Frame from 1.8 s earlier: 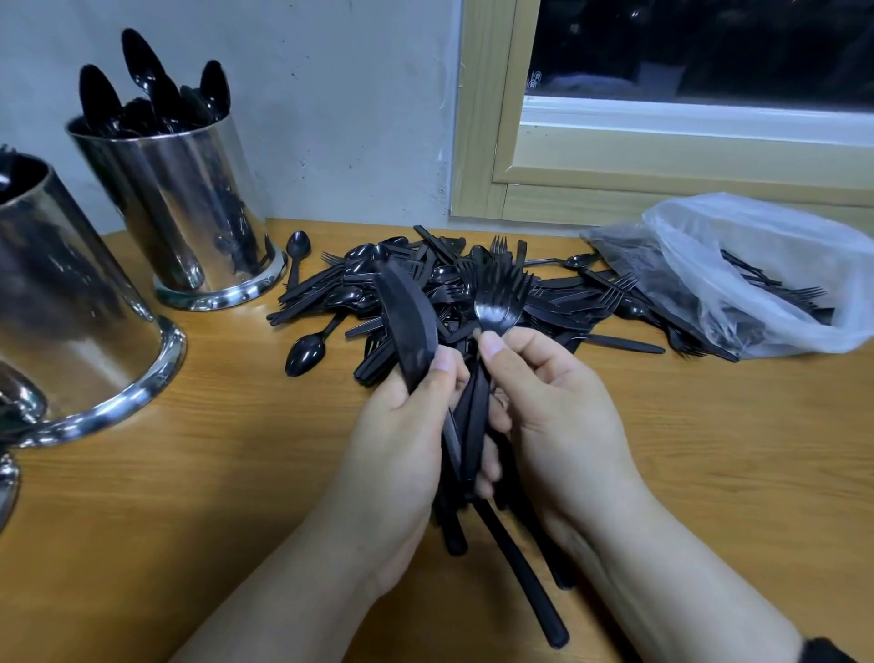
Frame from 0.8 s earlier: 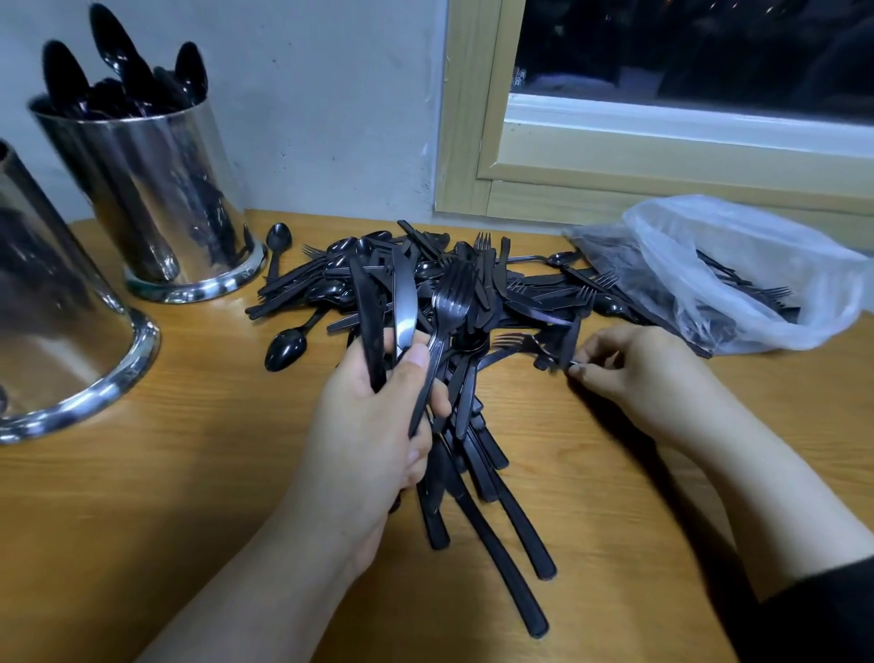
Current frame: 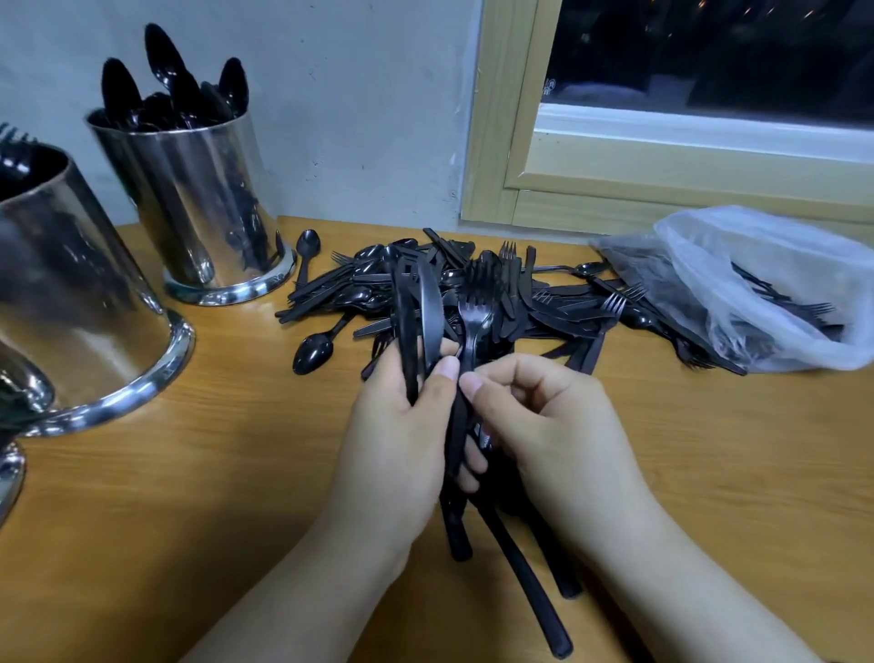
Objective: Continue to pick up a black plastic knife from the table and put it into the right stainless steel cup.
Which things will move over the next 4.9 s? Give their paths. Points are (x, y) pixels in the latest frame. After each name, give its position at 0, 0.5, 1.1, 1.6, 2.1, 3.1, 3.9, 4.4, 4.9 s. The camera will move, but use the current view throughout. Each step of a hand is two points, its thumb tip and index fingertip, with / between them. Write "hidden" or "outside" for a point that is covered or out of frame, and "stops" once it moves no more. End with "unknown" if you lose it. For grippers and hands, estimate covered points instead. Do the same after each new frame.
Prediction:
bunch of black plastic cutlery: (437, 353) (446, 352) (438, 350) (431, 350) (425, 348) (394, 343) (370, 329) (390, 340) (423, 354)
black plastic fork: (470, 362) (485, 346) (474, 351) (463, 353) (455, 349) hidden hidden hidden hidden
black plastic fork: (601, 332) (601, 332) (605, 347) (618, 342) (567, 302) (417, 344) (401, 330) (410, 334) hidden
black plastic spoon: hidden hidden hidden hidden hidden (481, 362) (493, 339) (488, 360) (470, 362)
left hand: (440, 351)/(462, 347) (447, 356)/(466, 345) (438, 356)/(457, 343) (432, 352)/(452, 346) (432, 348)/(450, 340) (407, 337)/(406, 303) (396, 331)/(407, 326) (413, 343)/(430, 339) (453, 365)/(455, 372)
right hand: (470, 376)/(467, 410) (611, 333)/(605, 330) (612, 361)/(614, 352) (633, 342)/(666, 279) (583, 318)/(578, 318) (543, 360)/(499, 320) (554, 343)/(534, 333) (530, 313)/(529, 308) (497, 327)/(492, 321)

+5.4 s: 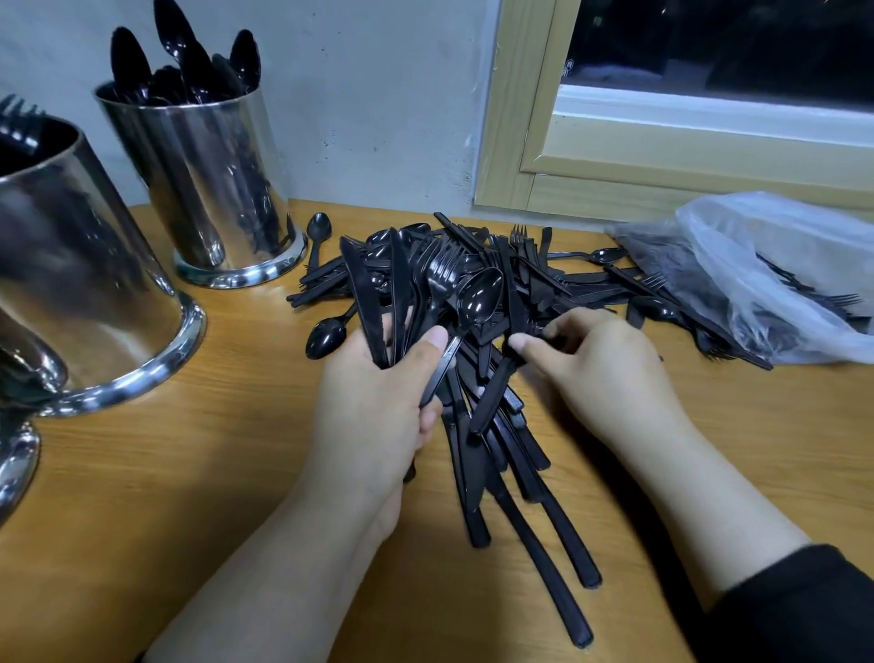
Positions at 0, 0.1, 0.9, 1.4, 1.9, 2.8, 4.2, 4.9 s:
bunch of black plastic cutlery: (407, 331) (414, 332) (411, 332) (432, 336) (456, 339) (418, 329) (165, 292) (200, 307)
black plastic fork: hidden hidden (582, 333) (482, 341) (494, 325) hidden hidden hidden
left hand: (433, 330)/(432, 339) (438, 334)/(437, 346) (434, 338)/(430, 350) (457, 339)/(463, 349) (485, 349)/(505, 335) (447, 339)/(459, 354) (203, 298)/(221, 320) (239, 323)/(243, 328)
right hand: (511, 334)/(544, 345) (487, 344)/(537, 338) (566, 309)/(573, 324) (474, 322)/(466, 332) (484, 314)/(472, 322) (483, 326)/(476, 325) (287, 217)/(298, 239) (289, 193)/(307, 262)

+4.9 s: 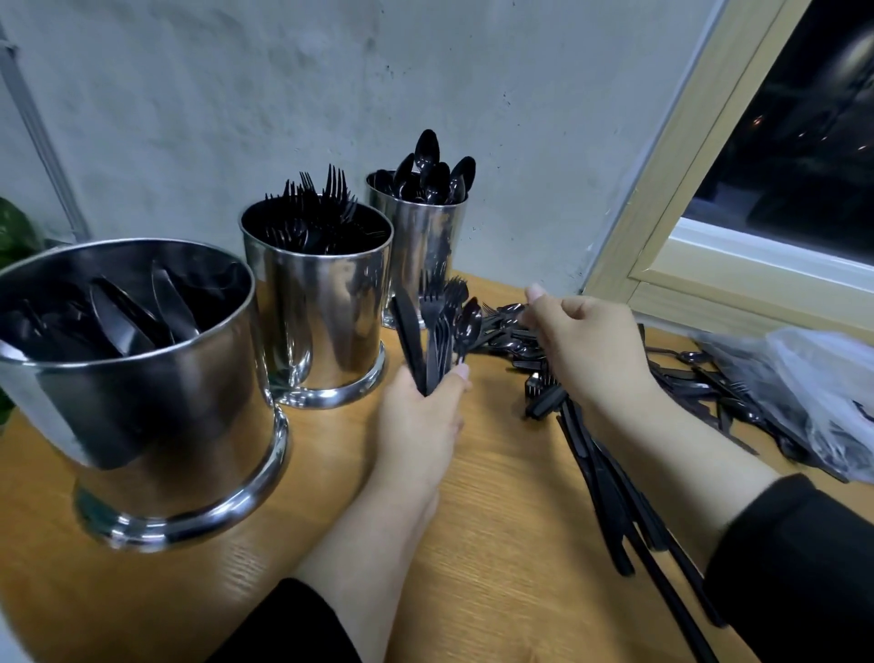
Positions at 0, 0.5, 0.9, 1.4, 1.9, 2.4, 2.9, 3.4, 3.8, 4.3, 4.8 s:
bunch of black plastic cutlery: (434, 350) (422, 336) (427, 338) (445, 340) (516, 373) (470, 344) (464, 340) (468, 339) (460, 335) (509, 362) (475, 340)
black plastic spoon: (459, 306) (459, 306) (464, 321) (534, 325) (542, 378) (484, 349) (483, 347) (488, 344) (476, 341) (519, 376) hidden
black plastic spoon: hidden hidden hidden hidden hidden hidden hidden hidden (568, 353) (549, 391) (501, 354)
left hand: (460, 367)/(461, 370) (442, 344)/(440, 355) (446, 346)/(444, 351) (467, 350)/(467, 357) (543, 383)/(545, 375) (492, 355)/(492, 353) (484, 350)/(486, 349) (490, 351)/(493, 348) (480, 345)/(480, 342) (530, 375)/(529, 370) (496, 360)/(498, 367)
right hand: (531, 288)/(524, 334) (470, 312)/(460, 312) (473, 323)/(477, 344) (539, 334)/(550, 314) (554, 402)/(555, 378) (592, 380)/(586, 369) (523, 366)/(509, 341) (565, 389)/(553, 384) (591, 372)/(581, 363) (585, 354)/(582, 322) (584, 349)/(578, 340)

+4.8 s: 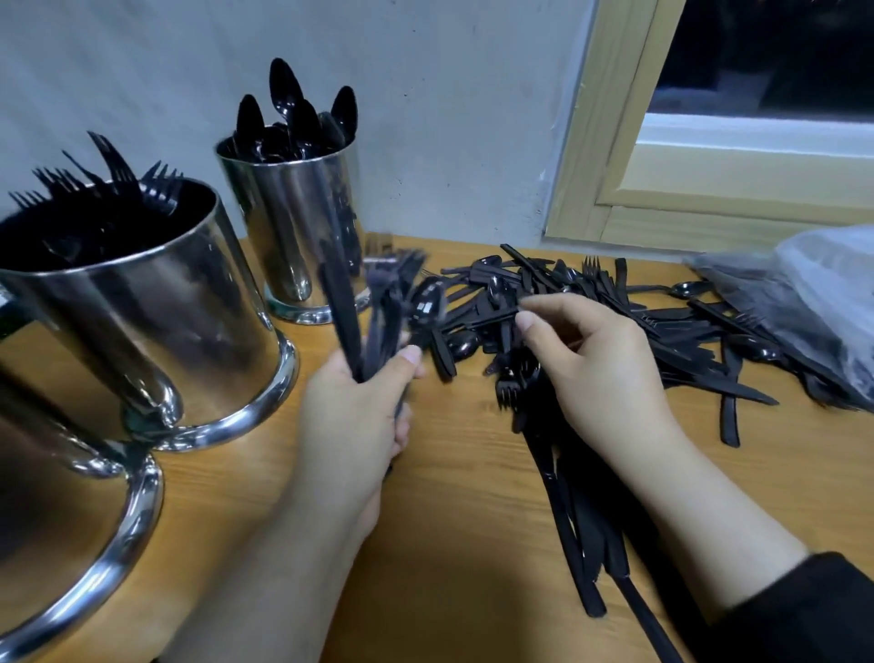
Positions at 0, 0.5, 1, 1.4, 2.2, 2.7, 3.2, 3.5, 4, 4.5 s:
bunch of black plastic cutlery: (377, 331) (332, 335) (345, 334) (370, 341) (358, 337) (351, 331) (362, 326) (377, 330) (383, 334) (389, 321)
black plastic spoon: (414, 342) (367, 334) (378, 335) hidden hidden hidden hidden hidden hidden hidden
black plastic spoon: (437, 342) (419, 333) (429, 324) (409, 353) (366, 343) (348, 335) (359, 330) (370, 333) hidden hidden
black plastic spoon: hidden hidden hidden hidden hidden (449, 303) (440, 354) (432, 356) (427, 359) (445, 347)
left hand: (408, 352)/(413, 359) (363, 342)/(365, 346) (374, 341)/(375, 346) (401, 342)/(406, 339) (384, 337)/(387, 335) (380, 336)/(379, 328) (393, 330)/(394, 330) (409, 335)/(411, 333) (414, 339)/(420, 331) (420, 332)/(434, 342)
right hand: (522, 315)/(516, 304) (434, 353)/(473, 352) (474, 343)/(480, 378) (434, 385)/(426, 362) (459, 316)/(467, 297) (453, 304)/(445, 299) (442, 274)/(435, 254) (447, 284)/(445, 290) (437, 277)/(441, 261) (432, 278)/(438, 279)

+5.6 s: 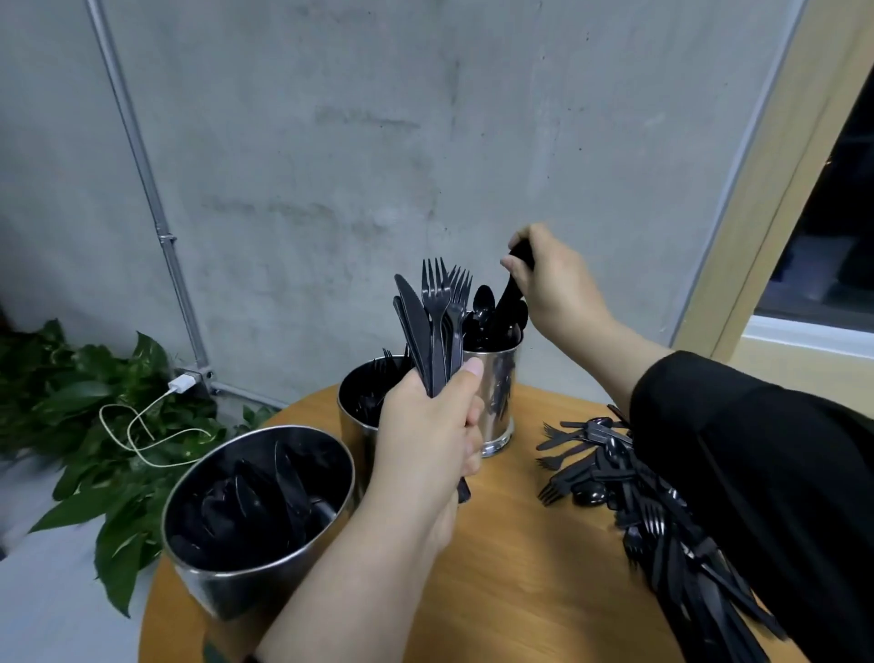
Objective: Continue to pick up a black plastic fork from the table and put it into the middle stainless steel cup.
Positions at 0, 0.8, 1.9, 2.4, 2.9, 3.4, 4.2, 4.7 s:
bunch of black plastic cutlery: (437, 355) (506, 424) (246, 385) (275, 375) (270, 405) hidden hidden hidden
pile of black plastic cutlery: (642, 499) (642, 499) (642, 499) (642, 499) (642, 499) (642, 499) (642, 499) (678, 515)
left hand: (475, 368)/(473, 389) (562, 449)/(553, 468) (295, 367)/(306, 414) (330, 398)/(351, 440) (181, 376)/(222, 340) (421, 500)/(450, 458) (712, 642)/(663, 563) (639, 462)/(591, 421)
right hand: (513, 254)/(516, 252) (517, 360)/(527, 371) (394, 372)/(415, 329) (326, 260)/(317, 262) (274, 328)/(280, 322) (596, 593)/(591, 573) (778, 632)/(785, 589) (770, 523)/(774, 501)

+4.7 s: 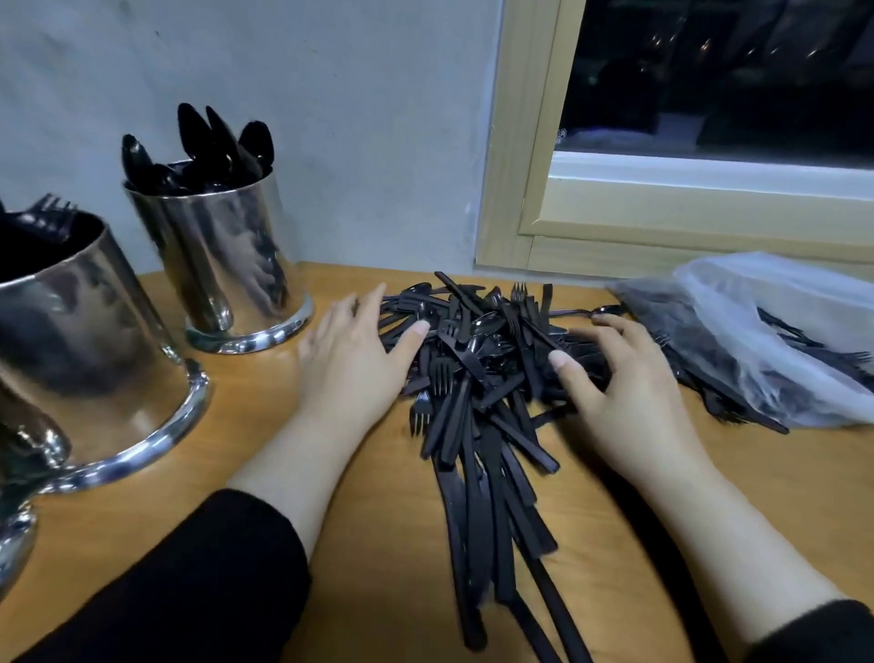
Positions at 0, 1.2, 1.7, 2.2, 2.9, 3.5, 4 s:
pile of black plastic cutlery: (481, 369) (497, 457) (499, 456) (497, 460) (477, 452) (481, 440) (481, 440)
black plastic fork: hidden hidden hidden hidden (392, 366) (395, 360) (408, 377)
left hand: (423, 316)/(381, 281) (412, 437)/(416, 398) (502, 511)/(473, 402) (449, 404)/(450, 418) (382, 374)/(404, 386) (388, 373)/(406, 389) (401, 383)/(422, 408)
right hand: (556, 354)/(568, 332) (535, 491)/(523, 428) (516, 455)/(499, 410) (544, 369)/(530, 344) (478, 395)/(476, 353) (531, 370)/(520, 368) (483, 376)/(490, 338)

